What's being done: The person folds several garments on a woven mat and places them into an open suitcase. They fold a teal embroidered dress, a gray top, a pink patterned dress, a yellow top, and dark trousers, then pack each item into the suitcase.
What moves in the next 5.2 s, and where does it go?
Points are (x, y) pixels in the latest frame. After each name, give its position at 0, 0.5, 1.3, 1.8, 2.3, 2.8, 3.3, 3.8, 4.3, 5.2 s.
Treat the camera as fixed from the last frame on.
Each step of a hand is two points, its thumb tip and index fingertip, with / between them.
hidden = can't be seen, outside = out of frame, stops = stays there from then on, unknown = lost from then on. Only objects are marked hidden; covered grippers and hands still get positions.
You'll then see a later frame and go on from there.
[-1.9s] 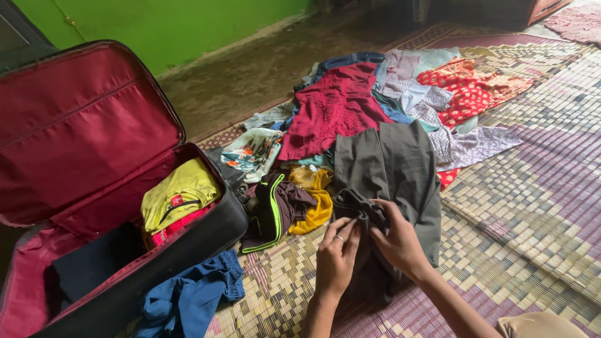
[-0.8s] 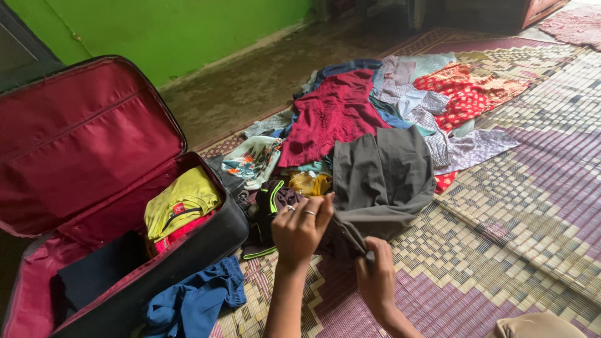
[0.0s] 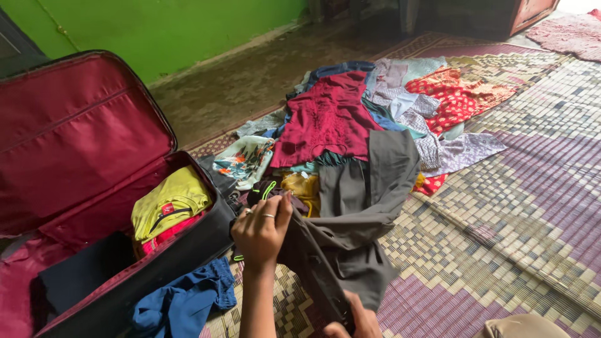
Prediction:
dark gray cargo trousers: (349, 230) (353, 200) (388, 258) (384, 252) (376, 263) (385, 266) (382, 270) (385, 272) (395, 264) (406, 256)
left hand: (285, 193)/(277, 203) (241, 184)/(241, 190) (300, 305)/(290, 307) (294, 331)/(290, 294) (274, 330)/(275, 323) (270, 336)/(274, 320) (292, 326)/(297, 310) (305, 332)/(307, 322) (370, 313)/(369, 290) (372, 307)/(368, 288)
right hand: (330, 314)/(342, 294) (437, 169)/(429, 156) (458, 293)/(438, 273) (349, 249)/(336, 233) (359, 222)/(358, 214) (398, 219)/(398, 212) (404, 255)/(397, 248) (415, 294)/(406, 283) (482, 244)/(484, 252) (554, 241)/(583, 242)

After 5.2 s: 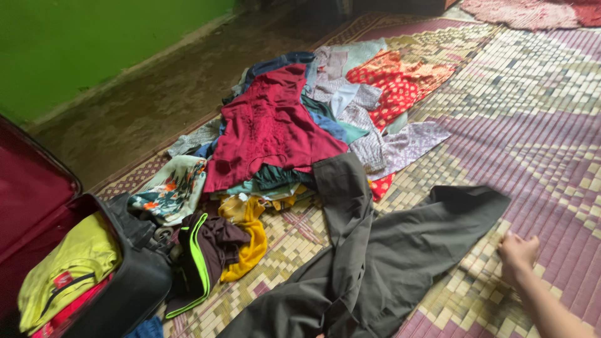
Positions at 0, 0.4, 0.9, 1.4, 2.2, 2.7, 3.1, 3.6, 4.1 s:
dark gray cargo trousers: (362, 268) (354, 273) (365, 275) (343, 289) (355, 293) (349, 295) (354, 283) (362, 282) (368, 281)
left hand: (330, 332)/(324, 311) (329, 333)/(323, 312) (330, 331)/(323, 314) (318, 326)/(314, 321) (315, 296)/(311, 280) (285, 271)/(279, 267) (362, 329)/(356, 304) (348, 321)/(344, 306) outside/(349, 333)
right hand: (503, 231)/(531, 227) (437, 233)/(435, 219) (447, 225)/(441, 201) (361, 261)/(357, 239) (369, 232)/(378, 228) (396, 228)/(394, 221) (393, 220)/(383, 217) (418, 222)/(438, 185) (460, 215)/(474, 191)

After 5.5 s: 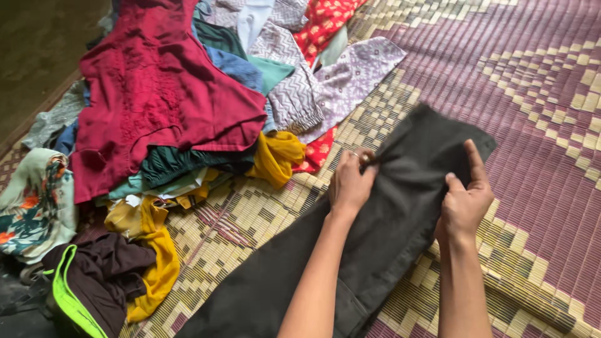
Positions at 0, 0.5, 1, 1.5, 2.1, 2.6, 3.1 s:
dark gray cargo trousers: (352, 258) (329, 248) (307, 275) (248, 328) (235, 332) (246, 327) outside
left hand: (378, 166)/(370, 153) (374, 298)/(355, 263) (375, 315)/(358, 276) outside/(231, 337) outside outside outside
right hand: (449, 175)/(468, 144) (434, 180)/(465, 177) (433, 178)/(442, 160) outside (342, 280)/(339, 252) (347, 266)/(350, 260) outside

